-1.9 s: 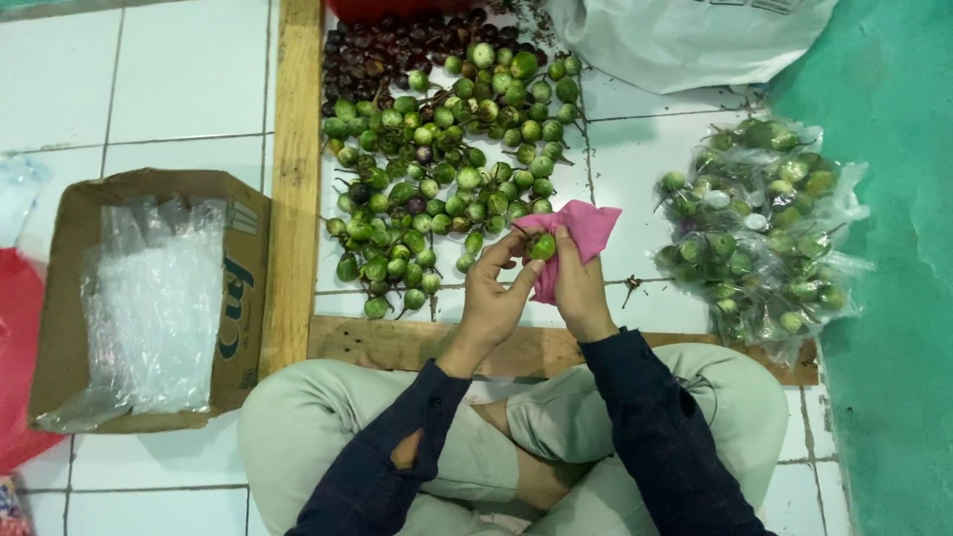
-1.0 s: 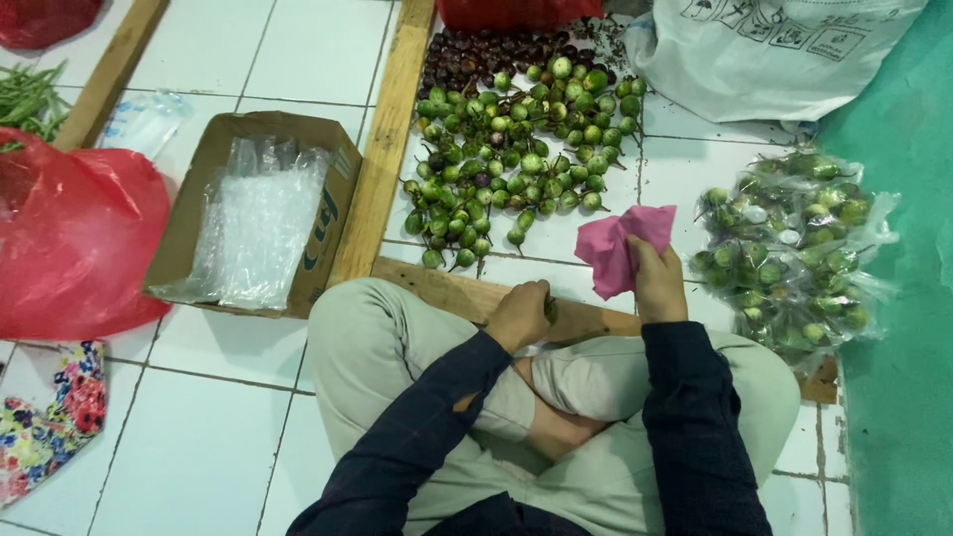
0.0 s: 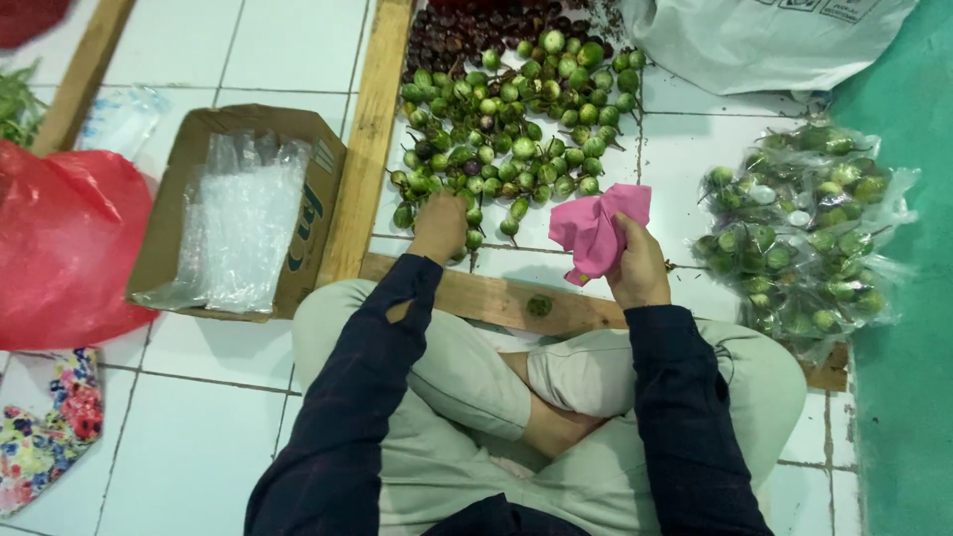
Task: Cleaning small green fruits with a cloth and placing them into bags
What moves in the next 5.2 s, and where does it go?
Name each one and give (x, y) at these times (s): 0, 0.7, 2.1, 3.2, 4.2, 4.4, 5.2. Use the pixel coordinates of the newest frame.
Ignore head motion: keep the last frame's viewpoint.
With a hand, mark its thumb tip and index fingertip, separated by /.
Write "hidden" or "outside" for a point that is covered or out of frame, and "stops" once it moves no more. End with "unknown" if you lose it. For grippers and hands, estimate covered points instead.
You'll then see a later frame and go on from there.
pink cloth: (597, 228) (580, 208) (582, 203) (601, 188) (582, 207) (579, 212) (591, 220)
small round green fruit: hidden (536, 206) (553, 191) hidden (557, 210) (559, 212) (567, 222)
left hand: (458, 222)/(456, 210) (540, 227)/(543, 194) (560, 224)/(566, 173) (586, 238)/(614, 197) (550, 221)/(558, 206) (548, 223)/(545, 195) (569, 238)/(568, 211)
right hand: (614, 215)/(608, 210) (581, 201)/(572, 192) (579, 193)/(560, 207) (593, 190)/(582, 191) (558, 207)/(565, 188) (557, 215)/(566, 201) (580, 220)/(572, 221)

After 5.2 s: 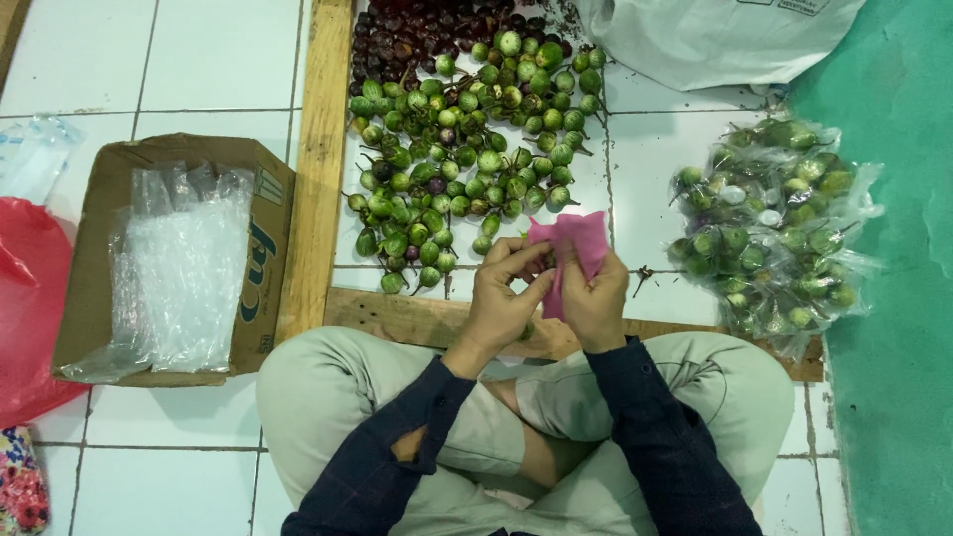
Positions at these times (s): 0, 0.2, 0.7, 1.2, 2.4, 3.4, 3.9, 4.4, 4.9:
pink cloth: (573, 250) (574, 247) (574, 247) (554, 250) (592, 256) (563, 236) (584, 239) (599, 241) (577, 246)
small round green fruit: (549, 256) (544, 250) (537, 243) hidden hidden (505, 332) stops
small round green fruit: (482, 244) (482, 244) (482, 244) (482, 244) (482, 244) (509, 232) (557, 239) (561, 241) hidden
left hand: (553, 271)/(548, 243) (549, 261)/(545, 234) (528, 245)/(534, 231) (535, 252)/(548, 244) (506, 325)/(487, 322) (517, 247)/(514, 226) (560, 277)/(563, 213) (564, 260)/(565, 213) (549, 250)/(546, 224)
right hand: (562, 251)/(553, 252) (571, 234)/(543, 236) (568, 244)/(543, 237) (538, 255)/(545, 250) (575, 246)/(579, 245) (576, 229)/(561, 225) (573, 233)/(566, 226) (582, 222)/(568, 234) (544, 243)/(552, 237)

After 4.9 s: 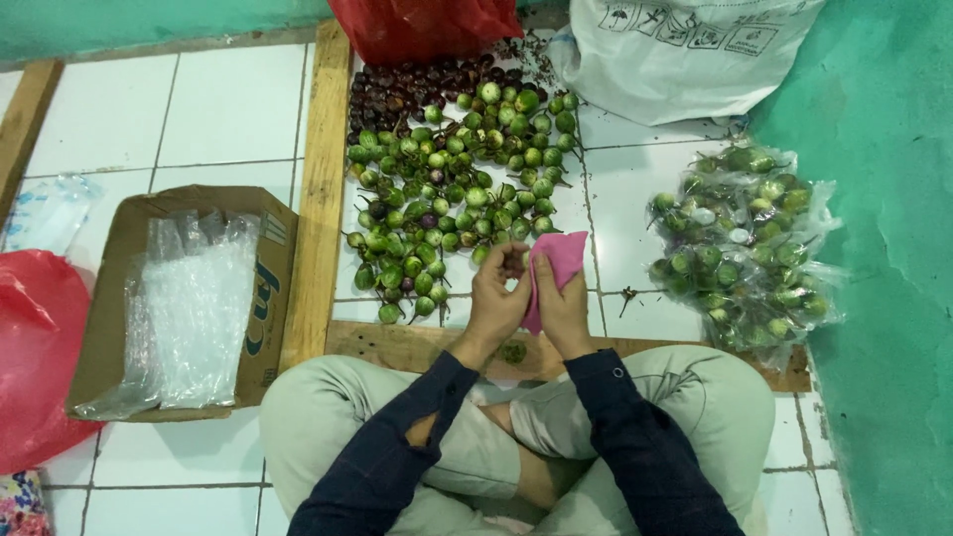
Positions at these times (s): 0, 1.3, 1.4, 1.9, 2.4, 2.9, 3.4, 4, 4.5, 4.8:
pink cloth: (557, 265) (549, 261) (557, 260) (551, 260) (547, 262) (556, 261) (552, 262) (537, 271) (546, 262) (554, 268)
left hand: (531, 270)/(527, 246) (528, 266)/(527, 247) (534, 269)/(531, 244) (543, 272)/(534, 236) (535, 267)/(528, 242) (539, 268)/(532, 243) (538, 264)/(532, 247) (514, 254)/(519, 260) (533, 262)/(530, 256) (536, 285)/(534, 272)
right hand: (525, 263)/(534, 258) (528, 253)/(537, 242) (532, 250)/(533, 247) (541, 248)/(539, 261) (530, 248)/(528, 248) (545, 245)/(540, 249) (556, 240)/(532, 251) (524, 264)/(545, 260) (542, 252)/(546, 249) (533, 266)/(538, 262)

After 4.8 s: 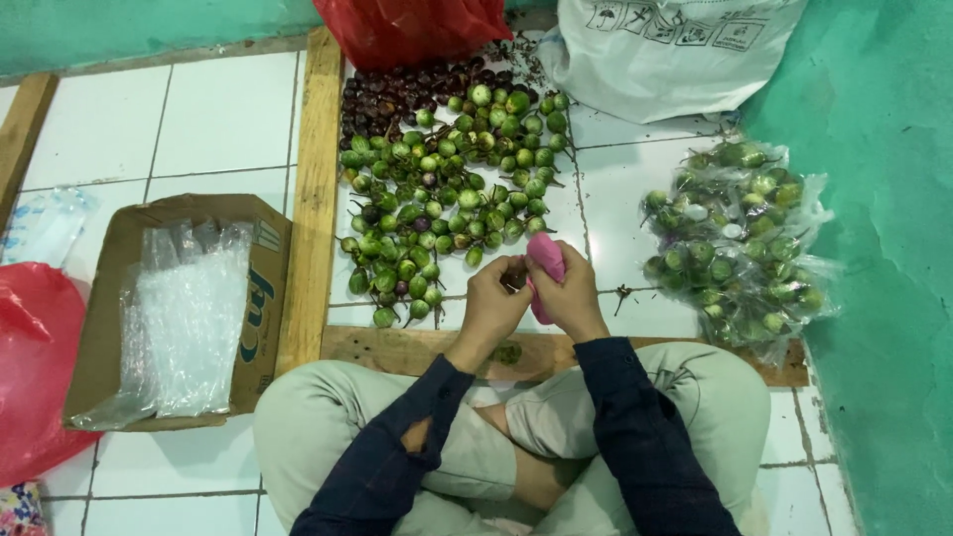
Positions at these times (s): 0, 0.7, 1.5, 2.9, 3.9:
pink cloth: (545, 265) (553, 258) (543, 335) (553, 343) (553, 343)
left hand: (531, 283)/(529, 270) (515, 275)/(512, 268) (475, 334)/(457, 335) (252, 329)/(239, 328) (328, 279)/(331, 270)
right hand: (526, 264)/(532, 260) (550, 243)/(558, 251) (535, 341)/(567, 328) (214, 308)/(227, 276) (366, 240)/(384, 240)

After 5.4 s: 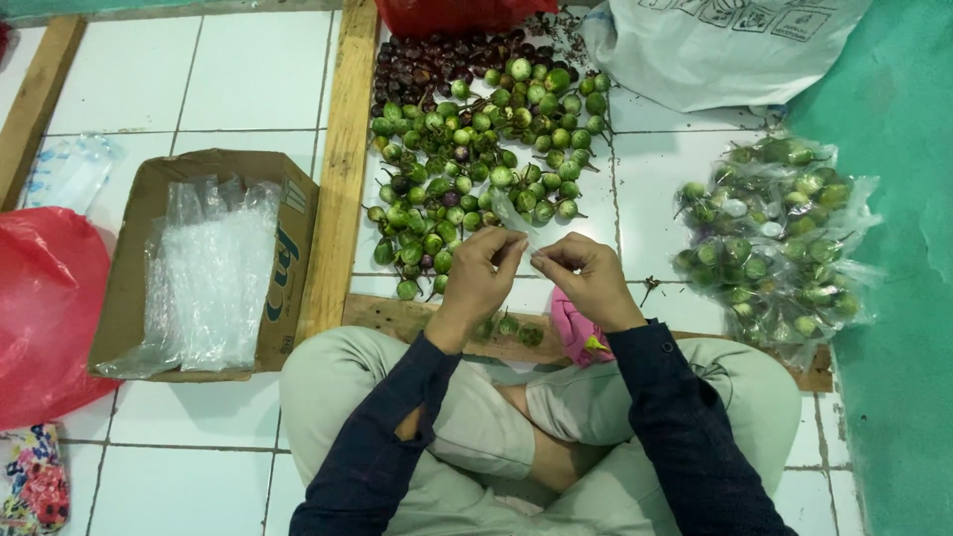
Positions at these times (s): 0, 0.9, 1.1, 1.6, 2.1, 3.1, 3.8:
small round green fruit: (530, 337) (530, 337) (530, 337) (530, 337) (530, 337) (533, 293) (539, 242)
small clear plastic bag: (518, 231) (527, 235) (522, 246) (540, 251) (532, 250) (520, 240) (528, 249)
left hand: (523, 239)/(528, 239) (533, 242)/(532, 246) (514, 247)/(509, 238) (520, 259)/(520, 242) (512, 238)/(515, 239) (493, 232)/(494, 225) (519, 247)/(525, 241)
right hand: (538, 258)/(534, 252) (551, 252)/(555, 230) (542, 254)/(537, 245) (551, 272)/(549, 236) (539, 251)/(575, 212) (536, 309)/(521, 286) (530, 255)/(536, 227)

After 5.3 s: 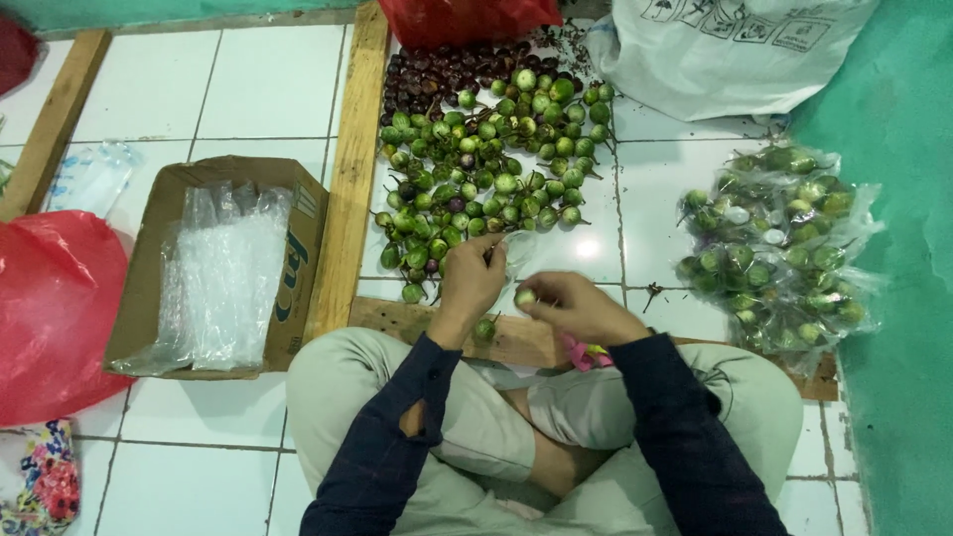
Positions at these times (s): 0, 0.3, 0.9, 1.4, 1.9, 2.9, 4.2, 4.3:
small round green fruit: (526, 298) (533, 256) hidden hidden hidden hidden hidden hidden
small round green fruit: (484, 329) (484, 329) (484, 329) (506, 290) (528, 249) hidden hidden hidden
left hand: (498, 244)/(502, 237) (512, 247)/(517, 242) (484, 246)/(488, 238) (502, 249)/(505, 243) (502, 246)/(507, 242) (520, 262)/(522, 248) (517, 265)/(509, 251) (514, 278)/(514, 267)
right hand: (520, 305)/(513, 292) (530, 258)/(529, 243) (552, 267)/(546, 261) (492, 341)/(490, 323) (528, 260)/(526, 234) (535, 266)/(540, 240) (543, 266)/(535, 253) (549, 268)/(539, 255)

